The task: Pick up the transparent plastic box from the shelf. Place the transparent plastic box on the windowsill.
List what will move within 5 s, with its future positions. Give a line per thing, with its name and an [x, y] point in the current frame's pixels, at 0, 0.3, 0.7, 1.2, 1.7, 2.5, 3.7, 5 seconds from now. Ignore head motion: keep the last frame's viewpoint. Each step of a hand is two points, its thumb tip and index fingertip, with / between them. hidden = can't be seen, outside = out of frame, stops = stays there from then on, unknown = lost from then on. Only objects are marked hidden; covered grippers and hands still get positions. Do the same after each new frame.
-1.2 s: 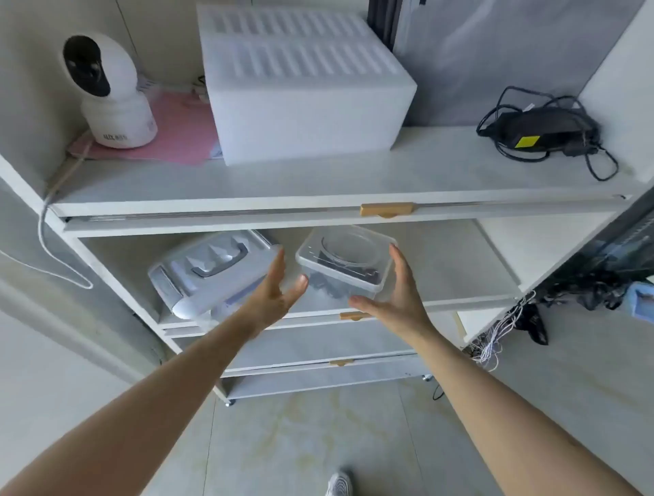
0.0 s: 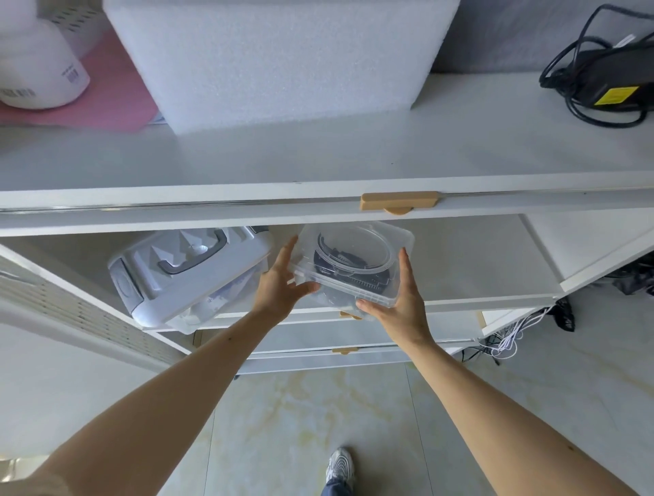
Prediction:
transparent plastic box with dark items inside: [350, 264] [352, 273] [314, 300] [195, 294] [176, 261] [186, 248] [182, 272] outside
white-lidded storage case with grey handle: [190, 274] [190, 274] [190, 274] [190, 274] [190, 274] [212, 296] [208, 342] outside
left hand: [319, 287]/[295, 238] [318, 306]/[294, 267] [276, 341]/[244, 307] [163, 344]/[118, 326] [152, 296]/[98, 280] [184, 281]/[123, 253] [176, 336]/[140, 301] outside
right hand: [357, 302]/[399, 248] [360, 324]/[413, 261] [335, 360]/[375, 283] [250, 330]/[270, 247] [232, 268]/[238, 235] [228, 254]/[225, 226] [231, 313]/[212, 263] outside

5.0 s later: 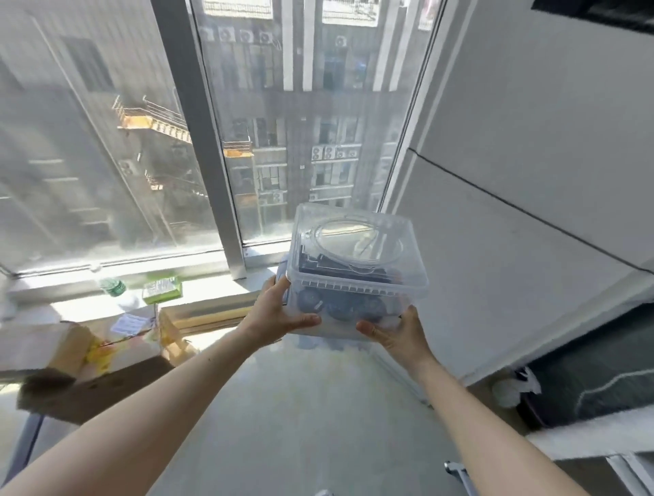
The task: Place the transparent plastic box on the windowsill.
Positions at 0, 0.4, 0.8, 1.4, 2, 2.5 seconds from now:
transparent plastic box with dark items inside: [353, 268] [293, 220] [278, 200] [276, 234] [274, 248] [274, 248]
white-lidded storage case with grey handle: [329, 334] [286, 275] [272, 238] [275, 262] [274, 277] [274, 277]
left hand: [322, 320]/[304, 280] [274, 260]/[256, 238] [262, 231]/[248, 216] [266, 256]/[255, 242] [266, 270]/[255, 256] [268, 269]/[259, 257]
right hand: [355, 326]/[374, 302] [300, 257]/[318, 240] [283, 227]/[299, 217] [283, 257]/[292, 245] [278, 268]/[287, 255] [280, 270]/[288, 254]

